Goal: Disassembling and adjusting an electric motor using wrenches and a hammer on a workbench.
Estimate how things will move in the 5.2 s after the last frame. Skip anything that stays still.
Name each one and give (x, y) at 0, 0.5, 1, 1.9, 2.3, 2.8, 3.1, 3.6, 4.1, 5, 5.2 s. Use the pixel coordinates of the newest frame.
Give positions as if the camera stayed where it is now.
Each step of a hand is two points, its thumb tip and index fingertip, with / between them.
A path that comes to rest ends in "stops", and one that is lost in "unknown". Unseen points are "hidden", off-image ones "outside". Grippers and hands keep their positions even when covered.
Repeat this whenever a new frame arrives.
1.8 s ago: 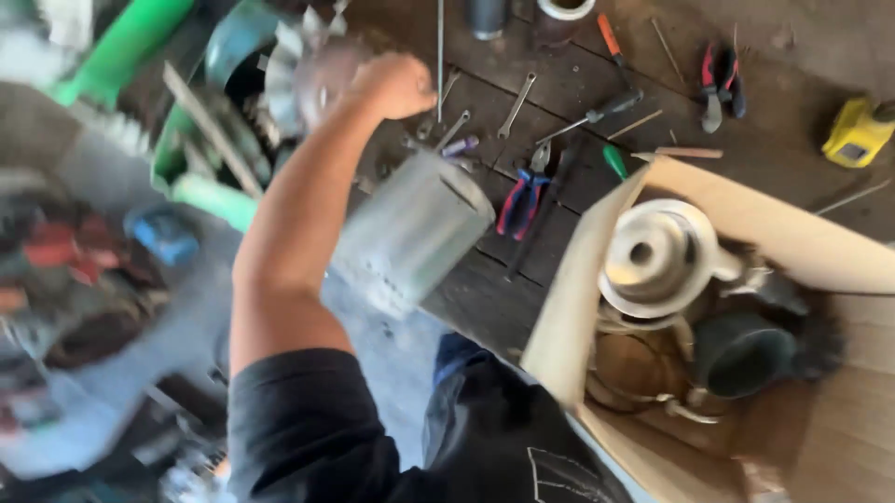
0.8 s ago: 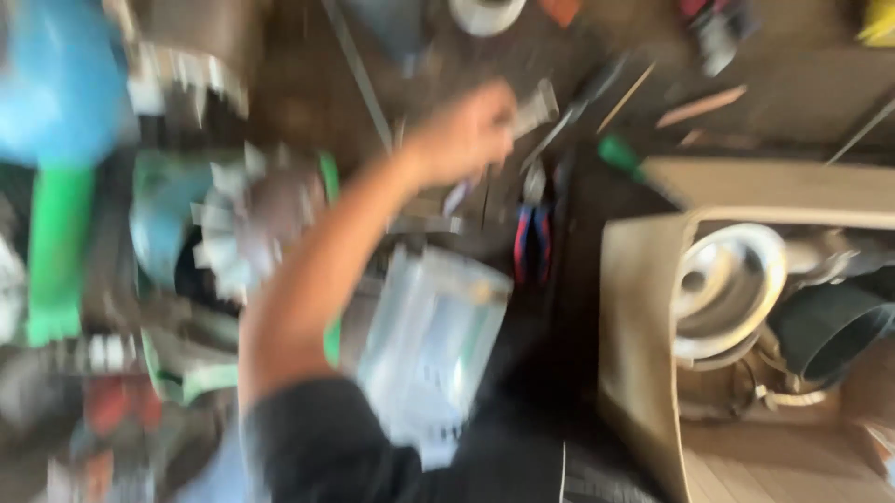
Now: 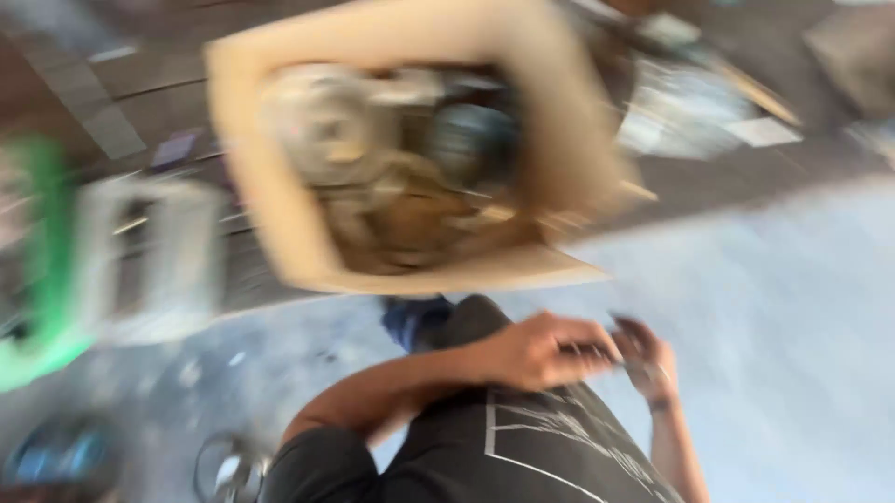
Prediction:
silver combination wrench: (598, 354) (780, 326) (819, 183) (818, 105) (796, 186) (798, 121) (807, 171) (794, 118) (778, 185) (813, 139) (789, 174)
silver finned electric motor with blue terminal box: (674, 109) (674, 109) (674, 109) (696, 126) (697, 132) (699, 129) (699, 128) stops
left hand: (601, 365)/(615, 361) (785, 316)/(772, 319) (759, 177)/(767, 164) (760, 158)/(757, 144) (750, 154)/(754, 147) (758, 159)/(753, 147) (755, 156)/(753, 147) (752, 160)/(751, 148) stops
right hand: (614, 332)/(614, 317) (811, 326)/(804, 310) (849, 184)/(851, 172) (840, 88)/(832, 93) (806, 175)/(812, 173) (823, 108)/(805, 112) (831, 152)/(822, 153) (818, 105)/(805, 105) (794, 175)/(803, 172) (837, 125)/(817, 126) (805, 166)/(806, 161)

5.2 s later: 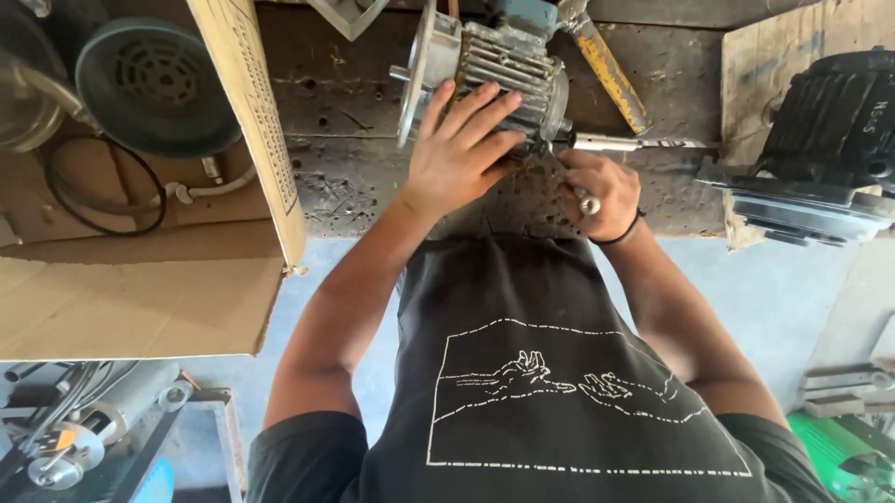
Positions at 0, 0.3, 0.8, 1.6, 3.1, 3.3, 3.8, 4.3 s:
silver combination wrench: (571, 177) (573, 156) (570, 179) (583, 123) (668, 114) (675, 75) (614, 159) (584, 205)
silver finned electric motor with blue terminal box: (487, 84) (486, 85) (484, 85) (487, 86) (505, 81) (514, 86) (493, 148) (482, 152)
left hand: (519, 153)/(517, 140) (519, 156)/(515, 140) (518, 153)/(519, 141) (497, 177)/(512, 138) (514, 117)/(517, 82) (533, 40)/(495, 14) (486, 166)/(467, 137) (504, 199)/(488, 171)
right hand: (569, 182)/(574, 175) (569, 160)/(558, 159) (572, 178)/(571, 174) (574, 134)/(577, 122) (685, 108)/(679, 102) (677, 81)/(681, 72) (616, 166)/(645, 143) (578, 206)/(571, 194)

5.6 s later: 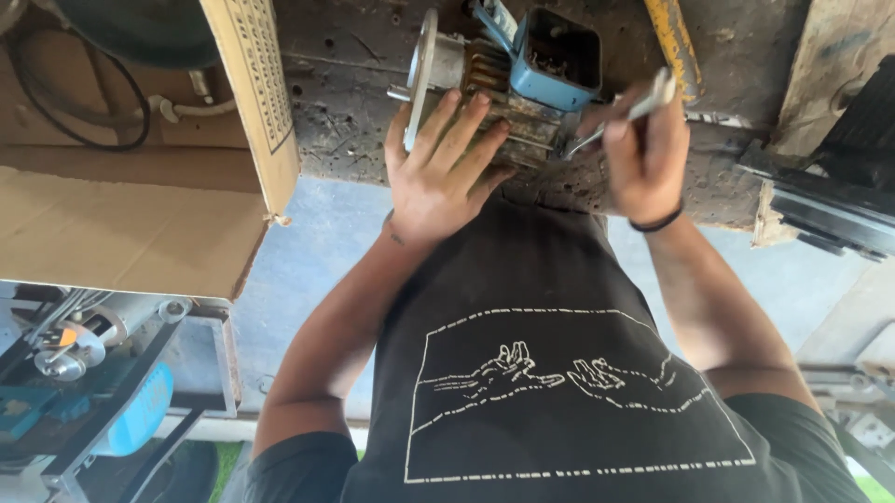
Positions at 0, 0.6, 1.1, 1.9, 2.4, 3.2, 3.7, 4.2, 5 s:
silver combination wrench: (618, 120) (616, 194) (601, 184) (613, 141) (599, 217) (612, 114) (580, 211) (611, 127) (693, 121)
left hand: (516, 160)/(501, 132) (487, 214)/(506, 203) (518, 192)/(524, 154) (521, 185)/(524, 147) (520, 189)/(525, 155) (518, 181)/(525, 151) (522, 186)/(527, 154) (526, 181)/(531, 145) (452, 123)/(417, 63)
right hand: (612, 131)/(597, 124) (597, 202)/(636, 184) (578, 188)/(603, 178) (591, 157)/(604, 140) (576, 214)/(591, 206) (603, 120)/(610, 109) (563, 225)/(577, 212) (601, 142)/(600, 127) (678, 125)/(673, 114)

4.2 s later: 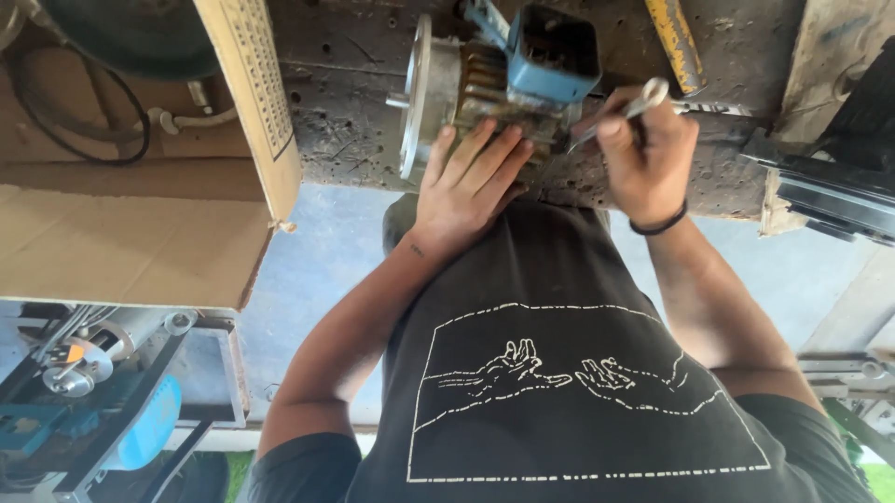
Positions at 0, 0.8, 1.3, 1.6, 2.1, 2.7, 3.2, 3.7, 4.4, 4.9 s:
silver combination wrench: (617, 117) (698, 108) (616, 118) (578, 122) (647, 172) (645, 83) (621, 112) (585, 67) (615, 116) (569, 70)
silver finned electric motor with blue terminal box: (492, 106) (502, 114) (491, 124) (495, 118) (493, 122) (494, 126) (489, 142) (483, 145) (484, 148) (477, 144)
left hand: (530, 176)/(534, 139) (454, 121)/(417, 60) (426, 50)/(421, 45) (423, 120)/(417, 72) (424, 130)/(408, 76) (448, 75)/(423, 13) (440, 138)/(417, 71) (430, 155)/(409, 90) (426, 149)/(405, 83) (423, 155)/(401, 97)
right hand: (607, 133)/(604, 117) (683, 112)/(678, 101) (571, 126)/(574, 158) (569, 137)/(574, 147) (650, 181)/(645, 165) (676, 67)/(644, 82) (637, 109)/(615, 109) (598, 37)/(595, 82) (620, 121)/(603, 116) (587, 33)/(578, 90)

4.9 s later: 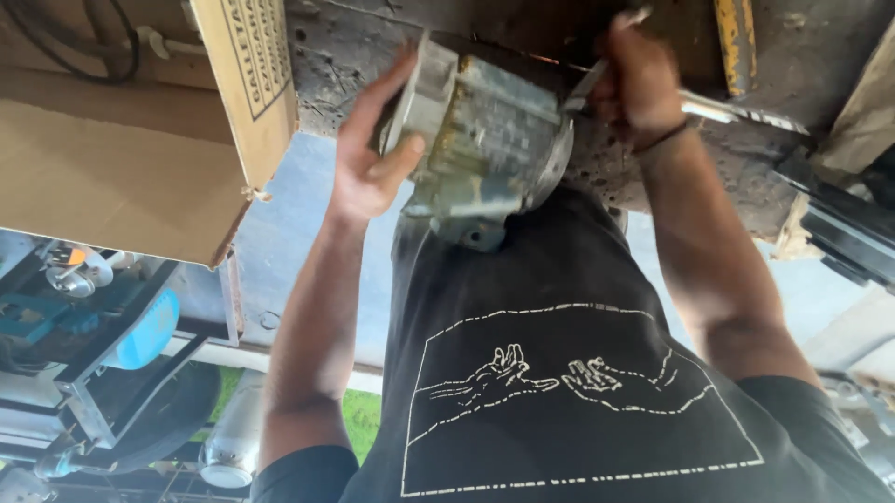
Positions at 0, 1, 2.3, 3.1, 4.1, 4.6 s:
silver combination wrench: (601, 64) (627, 159) (656, 121) (609, 91) (610, 183) (631, 79)
silver finned electric motor with blue terminal box: (481, 137) (482, 146) (462, 145) (459, 152) (463, 145) (467, 141)
left hand: (419, 140)/(406, 70) (418, 143)/(409, 74) (413, 141)/(405, 75) (417, 149)/(403, 90) (418, 143)/(404, 80) (422, 135)/(412, 73)
right hand: (629, 25)/(607, 87) (629, 169)/(618, 154) (681, 95)/(641, 117) (639, 46)/(611, 93) (609, 182)/(583, 183) (648, 56)/(620, 93)

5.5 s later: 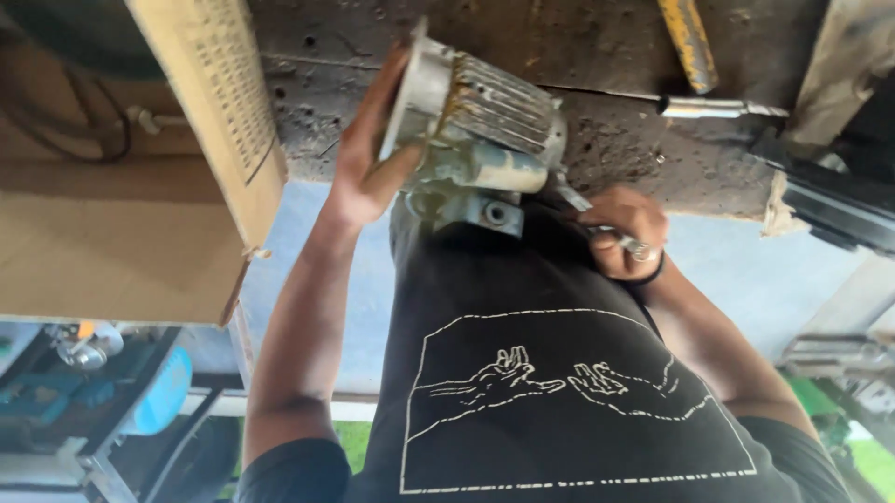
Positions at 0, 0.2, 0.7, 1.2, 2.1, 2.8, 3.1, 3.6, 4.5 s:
silver combination wrench: (601, 221) (593, 219) (632, 165) (606, 150) hidden hidden hidden hidden hidden
silver finned electric motor with blue terminal box: (475, 126) (479, 121) (486, 105) (494, 105) (460, 97) (453, 104) (454, 119) (439, 115) (450, 112)
left hand: (420, 136)/(401, 59) (417, 132)/(392, 57) (453, 100)/(399, 19) (430, 126)/(417, 80) (413, 132)/(365, 51) (409, 149)/(370, 71) (409, 153)/(373, 77) stops
right hand: (605, 237)/(587, 217) (592, 240)/(580, 217) (627, 138)/(621, 173) (609, 140)/(632, 137) (494, 29)/(494, 17) (419, 84)/(417, 75) (423, 100)/(421, 72) (441, 151)/(422, 66) (477, 134)/(430, 77)

